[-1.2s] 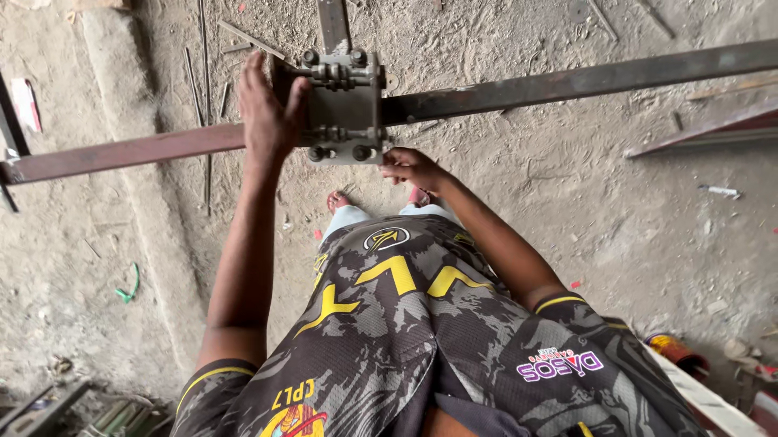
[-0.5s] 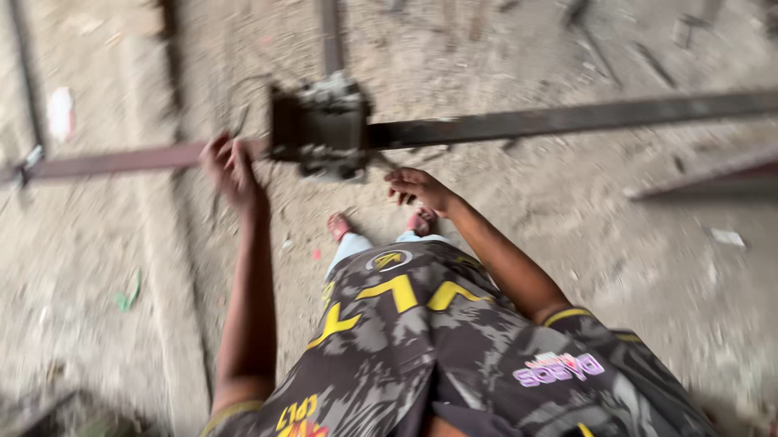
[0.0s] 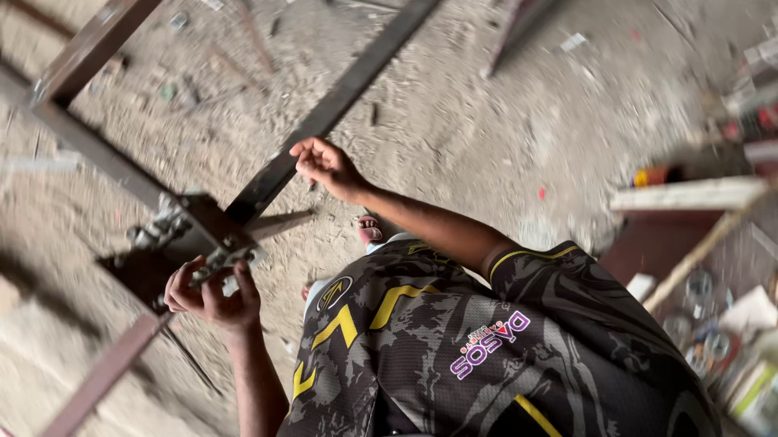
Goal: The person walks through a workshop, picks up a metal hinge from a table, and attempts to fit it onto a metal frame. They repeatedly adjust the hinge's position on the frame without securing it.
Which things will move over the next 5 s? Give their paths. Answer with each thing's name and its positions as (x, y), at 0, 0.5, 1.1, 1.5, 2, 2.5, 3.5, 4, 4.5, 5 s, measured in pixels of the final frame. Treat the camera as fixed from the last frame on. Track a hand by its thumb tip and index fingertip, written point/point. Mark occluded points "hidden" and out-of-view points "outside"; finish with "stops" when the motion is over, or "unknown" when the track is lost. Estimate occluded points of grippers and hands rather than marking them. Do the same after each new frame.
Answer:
metal hinge assembly with bolts and base plate: (180, 252) (180, 252) (180, 252) (187, 254) (175, 246) (108, 214) (146, 262) (140, 258) (137, 260) (108, 269)
left hand: (239, 259)/(221, 271) (192, 291)/(153, 282) (185, 335)/(85, 299) (195, 312)/(91, 257) (191, 294)/(94, 241) (55, 225)/(113, 205) (102, 219)/(137, 221) (102, 215)/(144, 224) (96, 220)/(134, 207) (123, 288)/(70, 263)
right hand: (301, 168)/(296, 156) (317, 236)/(315, 217) (290, 272)/(293, 238) (281, 245)/(276, 232) (276, 243)/(267, 240) (198, 193)/(202, 195) (201, 268)/(212, 264) (185, 287)/(199, 280) (181, 279)/(193, 274) (158, 273)/(176, 268)

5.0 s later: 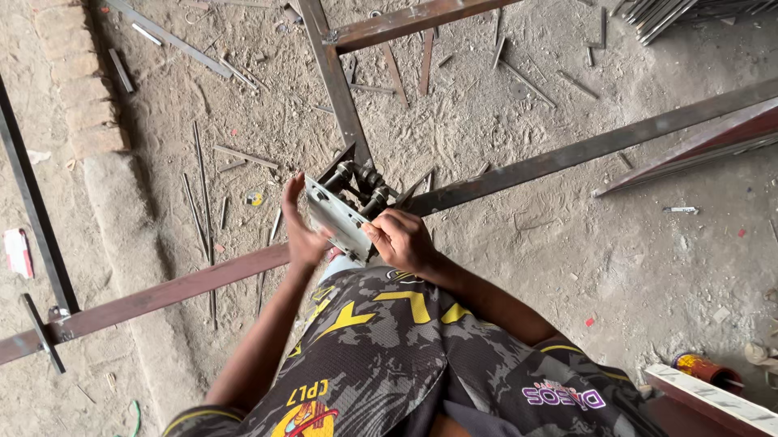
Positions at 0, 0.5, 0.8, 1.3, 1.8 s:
metal hinge assembly with bolts and base plate: (348, 206) (351, 204) (351, 201) (346, 200) (364, 201)
left hand: (332, 223)/(291, 177) (374, 248)/(306, 195) (371, 251)/(304, 196) (378, 245)/(299, 186) (375, 250)/(366, 141)
right hand: (367, 228)/(377, 230) (363, 227)/(377, 231) (360, 230)/(379, 209) (352, 197)/(371, 202) (406, 188)/(418, 210)

